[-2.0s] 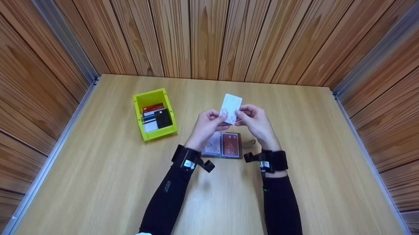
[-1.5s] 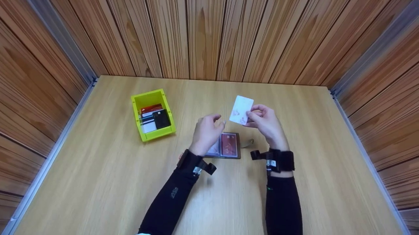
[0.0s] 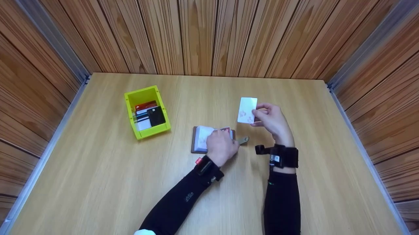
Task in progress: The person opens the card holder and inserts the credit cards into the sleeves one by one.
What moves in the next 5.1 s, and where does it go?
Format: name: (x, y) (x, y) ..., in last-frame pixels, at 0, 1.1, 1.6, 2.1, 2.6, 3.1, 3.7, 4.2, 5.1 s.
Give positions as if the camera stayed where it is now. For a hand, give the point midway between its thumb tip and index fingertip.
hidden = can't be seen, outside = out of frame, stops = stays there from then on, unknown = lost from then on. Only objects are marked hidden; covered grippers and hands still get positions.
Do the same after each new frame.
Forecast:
white patterned credit card: (247, 110) (231, 128) (224, 134) (220, 138) (223, 132) (220, 134) (214, 137) stops
left hand: (235, 144) (206, 134) (206, 133) (207, 133) (206, 133) (206, 134) (206, 133) (208, 132) (211, 132)
right hand: (256, 111) (241, 129) (234, 134) (230, 139) (234, 133) (231, 134) (224, 136) stops

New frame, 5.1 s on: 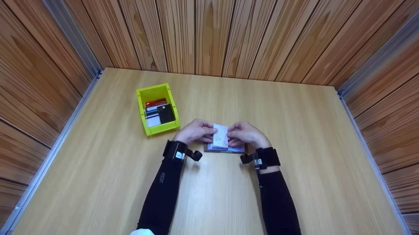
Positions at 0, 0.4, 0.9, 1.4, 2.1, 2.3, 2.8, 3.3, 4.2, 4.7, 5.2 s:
black credit card: (166, 114) (166, 114) (166, 114) (166, 114) (166, 114) (168, 111) (163, 104) (175, 98) (223, 133) (222, 136) (221, 136)
left hand: (220, 132) (214, 132) (214, 132) (199, 114) (168, 112) (168, 114) (164, 108) (175, 99) (222, 131) (221, 134) (221, 134)
right hand: (230, 135) (231, 135) (231, 135) (241, 124) (248, 117) (248, 117) (247, 118) (248, 119) (242, 136) stops

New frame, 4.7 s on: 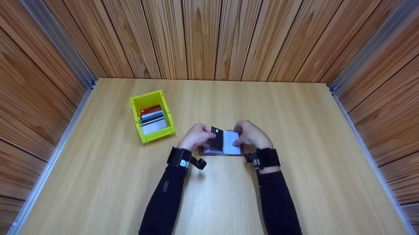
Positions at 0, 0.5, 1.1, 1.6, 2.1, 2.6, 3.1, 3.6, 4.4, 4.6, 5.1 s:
black credit card: (217, 139) (216, 139) (216, 138) (216, 138) (216, 139) (217, 140) (223, 139) (225, 141) (231, 140) stops
left hand: (216, 137) (216, 137) (216, 137) (216, 137) (215, 137) (217, 137) (223, 136) (222, 137) (227, 137) (227, 137) (224, 135)
right hand: (237, 139) (237, 139) (234, 128) (234, 127) (237, 134) (239, 139) stops

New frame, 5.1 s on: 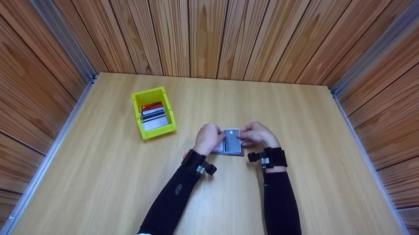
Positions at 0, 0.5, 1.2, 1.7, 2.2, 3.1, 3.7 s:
black credit card: (232, 141) (232, 142) (229, 142) (221, 144) hidden hidden hidden
left hand: (226, 134) (209, 133) (209, 134) (221, 131) (218, 132) (218, 138) (217, 138)
right hand: (241, 137) (246, 132) (241, 143) (231, 143) (237, 142) (226, 143) (225, 142)

